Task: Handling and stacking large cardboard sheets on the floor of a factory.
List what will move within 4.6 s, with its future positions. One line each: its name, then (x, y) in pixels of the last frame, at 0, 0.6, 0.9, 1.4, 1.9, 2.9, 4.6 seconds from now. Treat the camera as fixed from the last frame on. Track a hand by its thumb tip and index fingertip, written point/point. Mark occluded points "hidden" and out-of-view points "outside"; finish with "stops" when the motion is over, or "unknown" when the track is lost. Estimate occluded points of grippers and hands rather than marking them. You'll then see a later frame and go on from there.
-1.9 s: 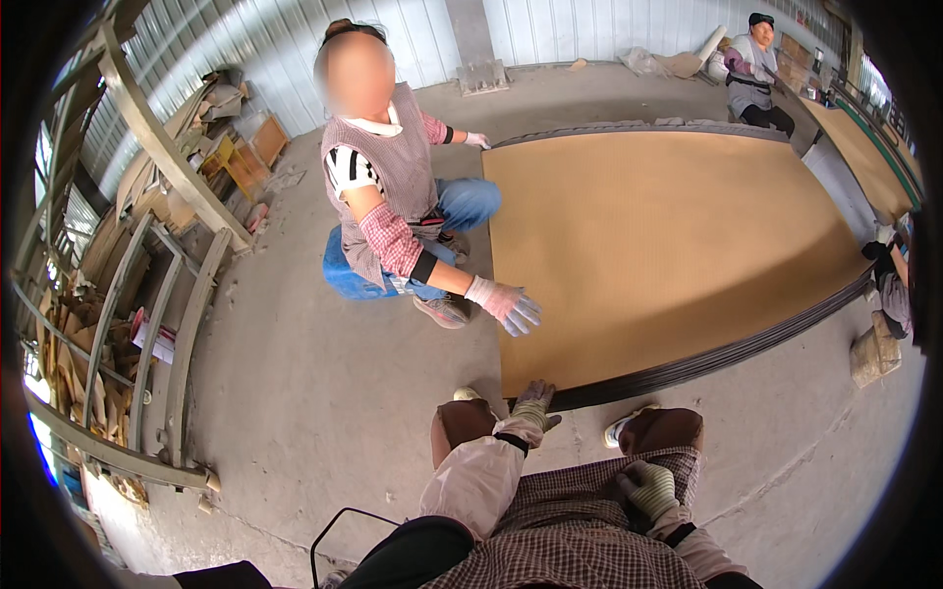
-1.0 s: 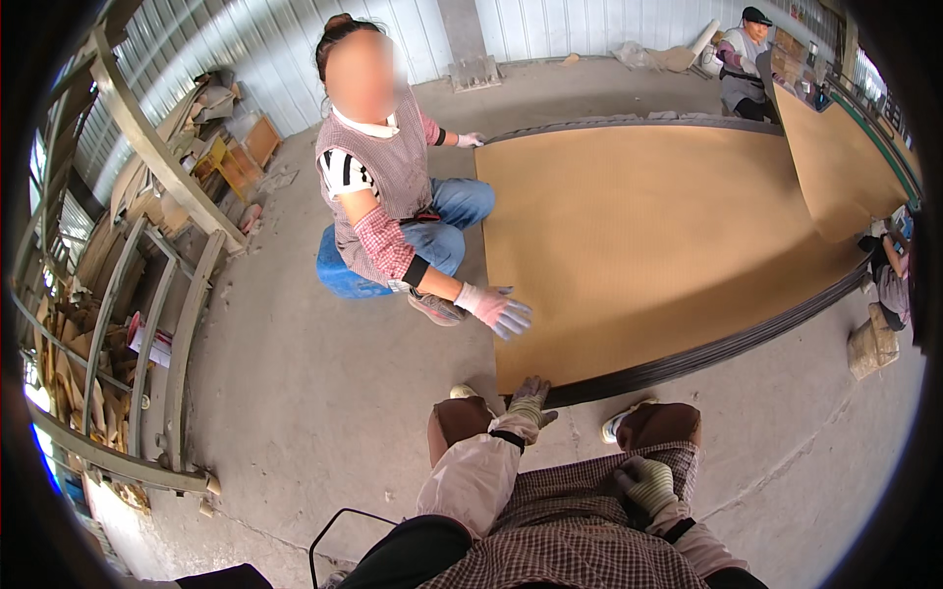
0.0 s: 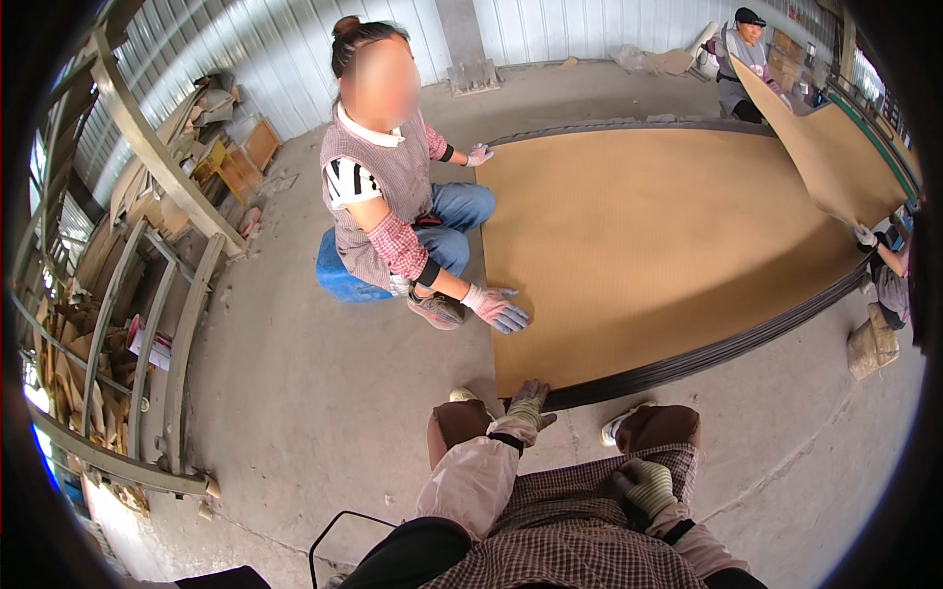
large brown cardboard sheet: (832, 159) (832, 159) (832, 159) (707, 236) (653, 237) (661, 254) (686, 267)
left hand: (553, 419)/(545, 385) (556, 419)/(548, 387) (549, 422)/(545, 390) (549, 427)/(542, 395) (550, 419)/(546, 393) (517, 386)/(513, 385) unknown
right hand: (617, 480)/(625, 473) (618, 473)/(624, 467) (675, 391)/(675, 390) (672, 341)/(679, 336) (679, 335)/(666, 347) (605, 391)/(605, 396) (634, 464)/(637, 459)

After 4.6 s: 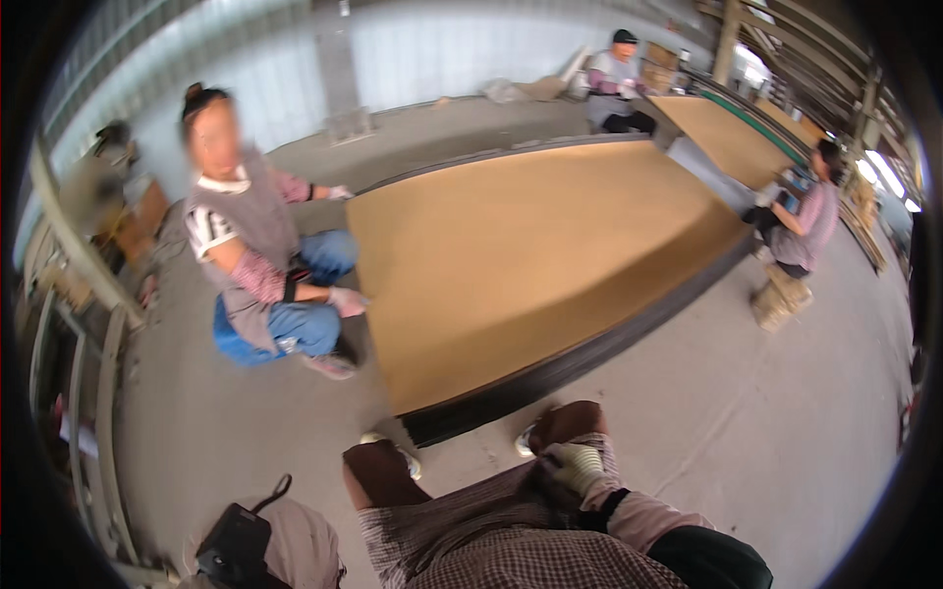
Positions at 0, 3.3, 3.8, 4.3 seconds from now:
right hand: (544, 462)/(547, 456) (544, 462)/(546, 455) (548, 461)/(551, 456) (548, 400)/(548, 401)

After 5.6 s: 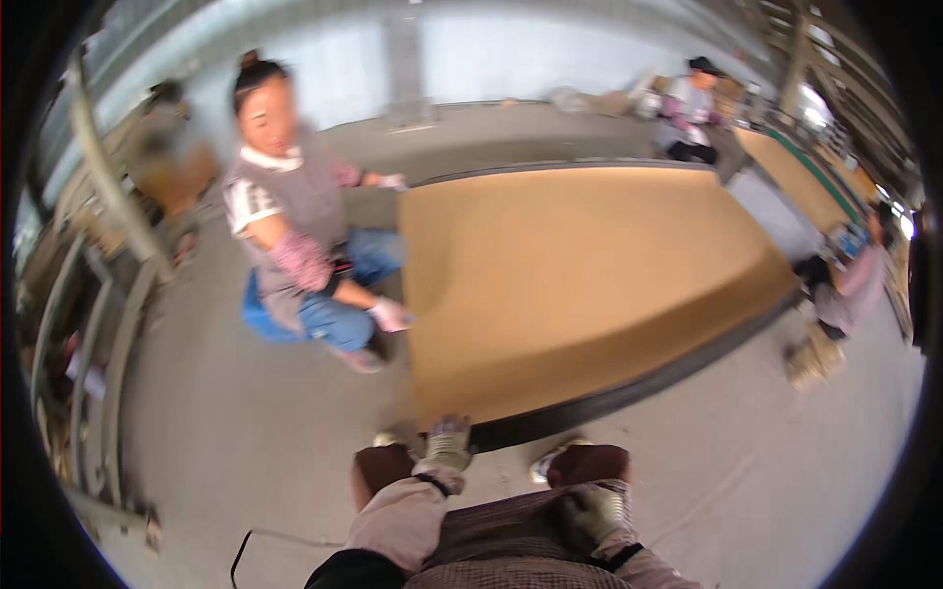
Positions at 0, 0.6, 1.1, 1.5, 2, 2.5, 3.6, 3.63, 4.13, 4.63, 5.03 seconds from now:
left hand: (475, 449)/(468, 418) (478, 459)/(466, 425) (526, 511)/(524, 504) (525, 516)/(511, 509) (522, 514)/(508, 509) (557, 519)/(545, 500) (553, 540)/(555, 527) (540, 538)/(542, 523) (404, 550)/(380, 544) (398, 510)/(383, 506) (471, 519)/(467, 505)
right hand: (568, 502)/(572, 495) (565, 499)/(570, 493) (563, 499)/(567, 494) (560, 502)/(567, 494) (560, 500)/(567, 494) (589, 522)/(600, 508) (595, 552)/(602, 546) (594, 549)/(601, 543) (581, 530)/(586, 523) (587, 509)/(595, 504) (591, 479)/(600, 467)

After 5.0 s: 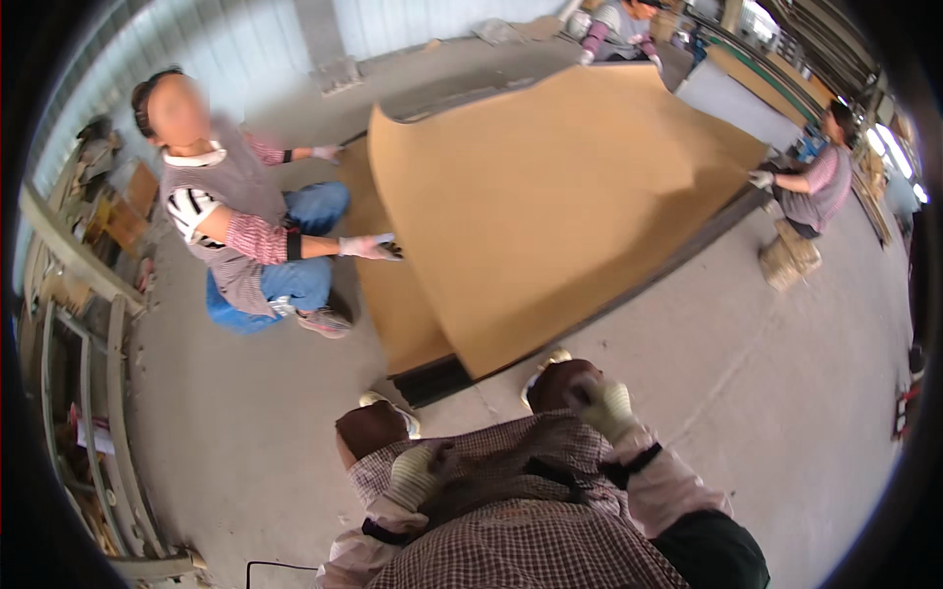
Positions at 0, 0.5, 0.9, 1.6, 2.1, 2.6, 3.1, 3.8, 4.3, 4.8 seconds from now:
left hand: (455, 459)/(449, 445) (472, 459)/(467, 447) (449, 396)/(440, 379) (473, 419)/(464, 391) (511, 452)/(508, 440) (506, 449)/(493, 445) (507, 450)/(494, 445) (469, 368)/(447, 339) (453, 395)/(435, 359) (449, 392)/(435, 361)
right hand: (568, 396)/(574, 382) (524, 362)/(524, 339) (555, 447)/(557, 439) (558, 442)/(560, 432) (551, 442)/(551, 430) (552, 451)/(551, 434) stops

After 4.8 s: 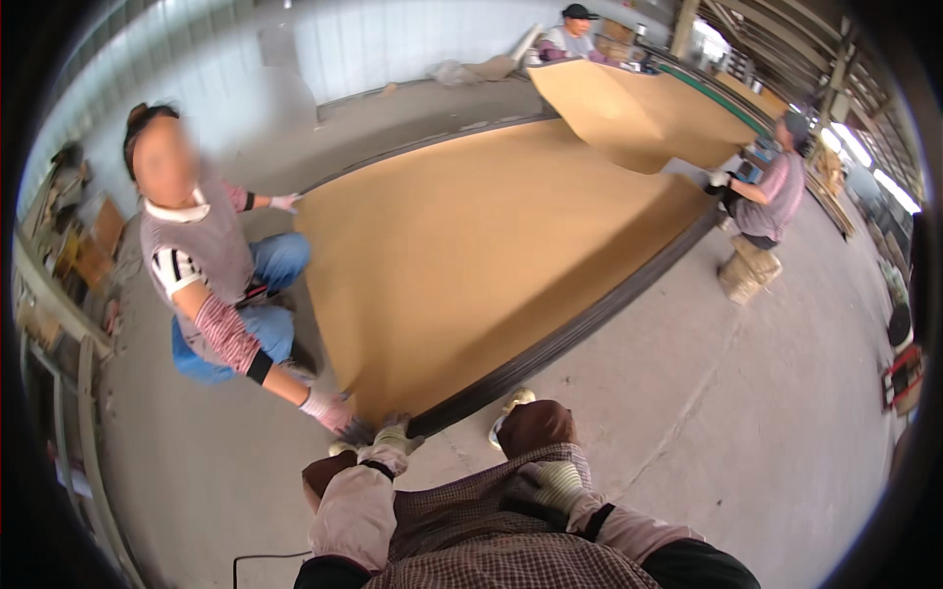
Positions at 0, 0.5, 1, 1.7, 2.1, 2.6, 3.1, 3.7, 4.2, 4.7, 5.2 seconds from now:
large brown cardboard sheet: (648, 118) (648, 118) (648, 118) (648, 118) (505, 245) (492, 254) (525, 242) (495, 248) stops
left hand: (424, 441)/(407, 414) (423, 428)/(410, 413) (405, 388)/(398, 388) (391, 351)/(401, 364) (396, 370)/(394, 380) (391, 395)/(367, 389) (417, 420)/(412, 412) (407, 422)/(406, 416) (425, 444)/(405, 411) (421, 444)/(406, 410) unknown

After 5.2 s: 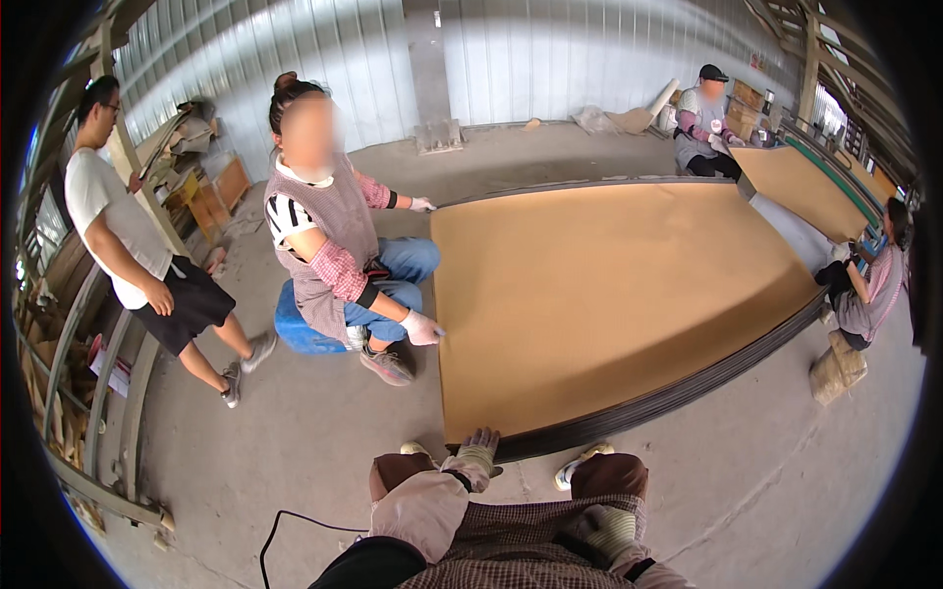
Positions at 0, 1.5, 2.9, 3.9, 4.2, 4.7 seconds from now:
large brown cardboard sheet: (800, 188) (800, 188) (800, 188) (800, 188) (800, 188) (606, 262)

